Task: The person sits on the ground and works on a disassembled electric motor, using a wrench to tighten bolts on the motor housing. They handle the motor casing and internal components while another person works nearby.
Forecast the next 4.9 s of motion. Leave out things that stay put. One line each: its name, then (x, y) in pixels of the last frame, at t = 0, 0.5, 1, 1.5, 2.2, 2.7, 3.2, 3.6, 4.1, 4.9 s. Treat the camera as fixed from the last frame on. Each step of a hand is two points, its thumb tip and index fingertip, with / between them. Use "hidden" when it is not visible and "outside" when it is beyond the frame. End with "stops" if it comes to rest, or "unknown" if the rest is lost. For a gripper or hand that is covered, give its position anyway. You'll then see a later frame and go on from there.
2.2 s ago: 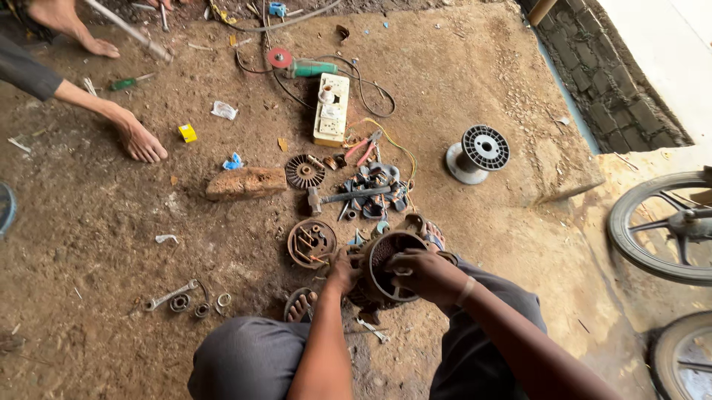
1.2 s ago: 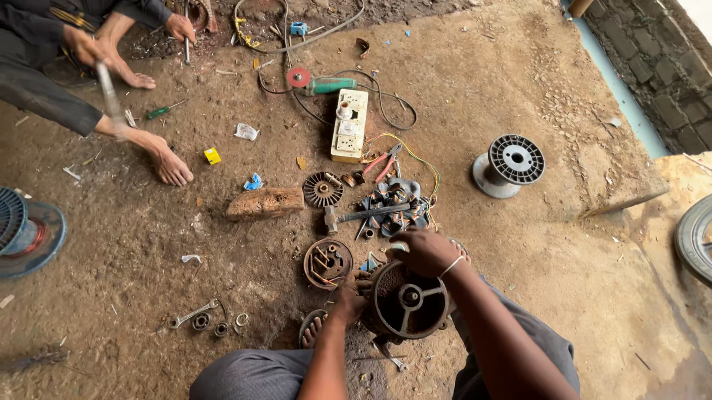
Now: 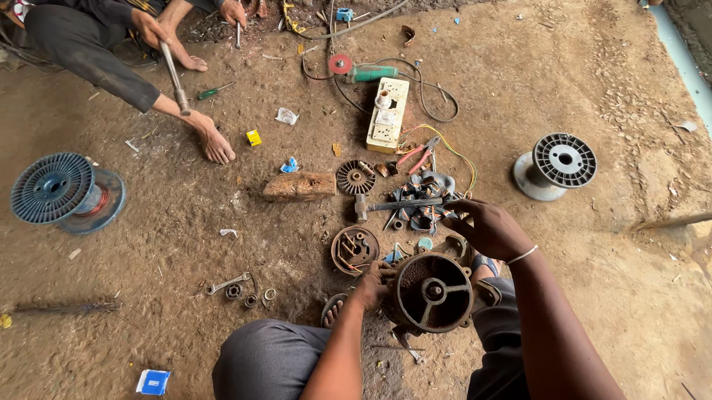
rusty electric motor housing: (428, 293) (428, 293) (427, 293) (427, 294) (429, 291) (444, 288) (449, 294) (459, 290) (446, 295) (443, 294)
left hand: (408, 288)/(400, 262) (407, 286)/(396, 268) (406, 287)/(394, 262) (406, 287)/(394, 265) (388, 242)/(390, 234) (425, 257)/(424, 245) (412, 290)/(412, 290) (399, 270)/(418, 269) (410, 270)/(424, 265) (414, 265)/(426, 265)
right hand: (444, 223)/(447, 209) (443, 222)/(446, 208) (443, 222)/(446, 208) (443, 223)/(445, 208) (482, 223)/(491, 210) (492, 260)/(518, 275) (455, 243)/(475, 227) (506, 285)/(509, 263) (472, 293)/(479, 273) (470, 291)/(479, 276)

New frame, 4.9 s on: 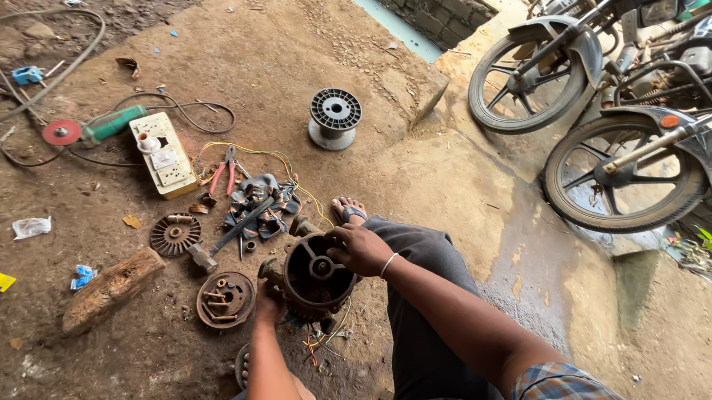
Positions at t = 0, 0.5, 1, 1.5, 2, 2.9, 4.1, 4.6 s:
left hand: (279, 269)/(289, 261) (277, 270)/(287, 260) (276, 279)/(285, 266) (274, 272)/(284, 263) (277, 277)/(287, 268) (270, 274)/(281, 269) (275, 270)/(286, 265) (277, 266)/(246, 275)
right hand: (329, 254)/(328, 238) (327, 253)/(326, 237) (327, 253)/(326, 237) (327, 254)/(327, 239) (327, 254)/(326, 239) (327, 255)/(326, 238) (325, 255)/(323, 238) (292, 244)/(286, 215)

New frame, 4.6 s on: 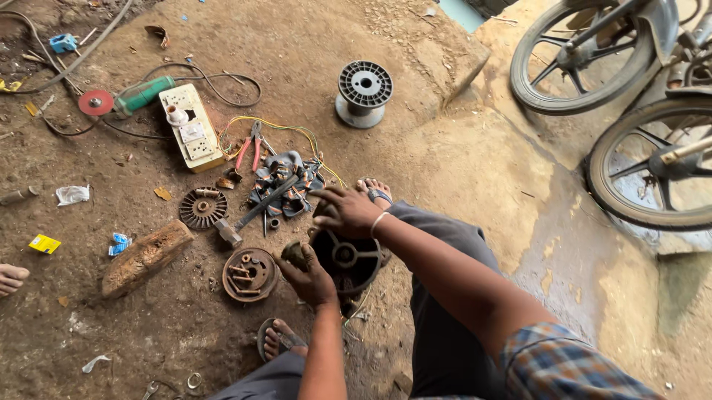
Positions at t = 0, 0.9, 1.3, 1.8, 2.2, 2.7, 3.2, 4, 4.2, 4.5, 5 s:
rusty electric motor housing: (346, 258) (376, 257) (364, 246) (361, 243) (361, 244) (363, 247) (365, 245) (362, 248) stops
left hand: (302, 247)/(271, 254) (378, 213)/(362, 188) (323, 260)/(321, 257) (347, 262)/(337, 249) (346, 272)/(332, 255) (347, 251)/(327, 243) (344, 251)/(323, 244) (344, 251)/(327, 247) (346, 249)/(329, 242) (334, 253)/(328, 248) (339, 246)/(321, 240)
right hand: (317, 227)/(312, 196) (396, 216)/(403, 211) (391, 210)/(394, 196) (392, 216)/(392, 204) (385, 223)/(382, 209) (388, 223)/(386, 211) (391, 222)/(391, 209) (389, 225)/(388, 212) (388, 227)/(387, 213) (389, 226)/(388, 212) (340, 209)/(342, 196)

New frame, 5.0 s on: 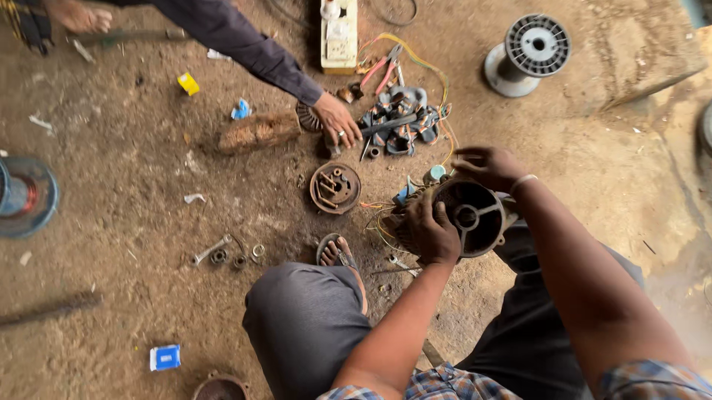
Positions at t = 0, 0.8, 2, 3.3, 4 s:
rusty electric motor housing: (458, 219) (442, 203) (427, 174) (424, 180) (422, 181)
left hand: (440, 201)/(424, 186) (408, 169)/(407, 159) (351, 167)/(342, 161) (406, 161)/(411, 149) (402, 156)/(407, 143)
right hand: (456, 165)/(462, 154) (483, 211)/(484, 209) (449, 149)/(460, 148) (515, 194)/(505, 195) (515, 193)/(503, 196)

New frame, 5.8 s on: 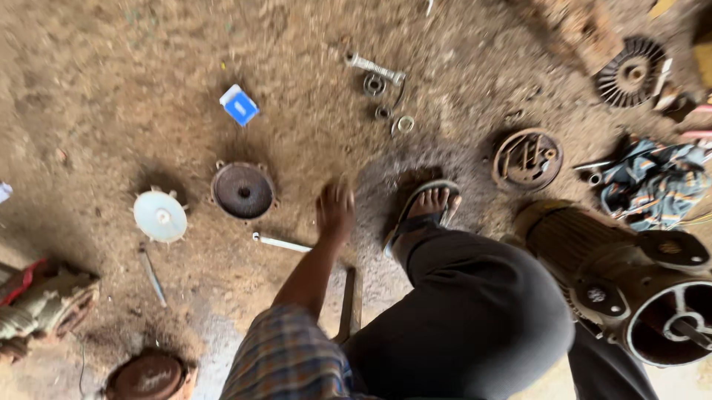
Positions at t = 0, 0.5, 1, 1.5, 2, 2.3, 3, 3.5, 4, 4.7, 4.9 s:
rusty electric motor housing: (623, 283) (623, 283) (623, 283) (623, 283) (623, 283) (623, 283) (621, 265) (568, 219) (572, 222) (572, 233) (571, 234)
small silver wrench: (477, 279) (477, 279) (477, 279) (480, 294) (482, 308) (537, 340) (542, 303) (565, 295) (564, 289) (575, 306) (578, 311)
left hand: (354, 192)/(349, 174) (315, 253)/(308, 255) (337, 259)/(328, 262) (298, 273)/(291, 278) (304, 231)/(298, 232) (451, 179)/(455, 167) (630, 320)/(701, 282) (664, 230)/(657, 199) (674, 236)/(674, 198) (670, 248)/(666, 211) (671, 248)/(668, 208)

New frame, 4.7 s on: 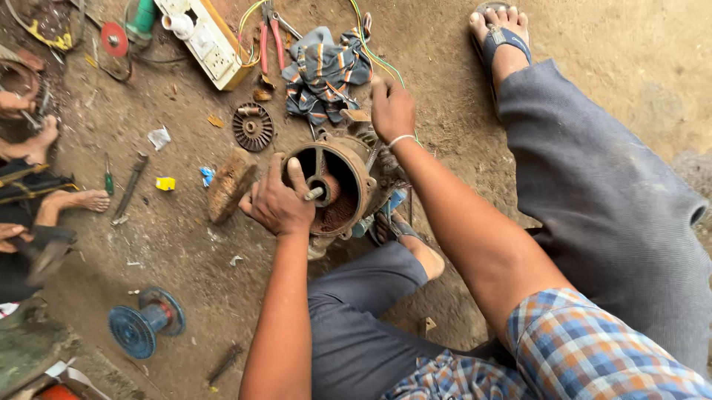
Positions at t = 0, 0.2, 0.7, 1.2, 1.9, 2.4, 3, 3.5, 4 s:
rusty electric motor housing: (332, 184) (335, 181) (345, 162) (348, 161) (350, 158) (351, 158) (353, 149) (350, 155) (356, 148)
small silver wrench: (390, 181) (396, 177) (412, 165) (401, 190) (407, 162) (398, 128) (405, 170) (401, 182) (395, 184)
left hand: (294, 159)/(279, 154) (295, 156)/(279, 150) (306, 141)/(291, 133) (309, 136)/(293, 134) (312, 134)/(296, 127) (312, 134)/(299, 127) (316, 130)/(301, 124) (310, 130)/(288, 121) (315, 125)/(294, 114)
right hand: (366, 81)/(372, 85) (363, 131)/(381, 132) (416, 161)/(423, 162) (405, 186)/(405, 185) (413, 120)/(424, 128) (380, 69)/(382, 85) (414, 167)/(412, 174) (405, 171)/(406, 178) (397, 174)/(398, 178)

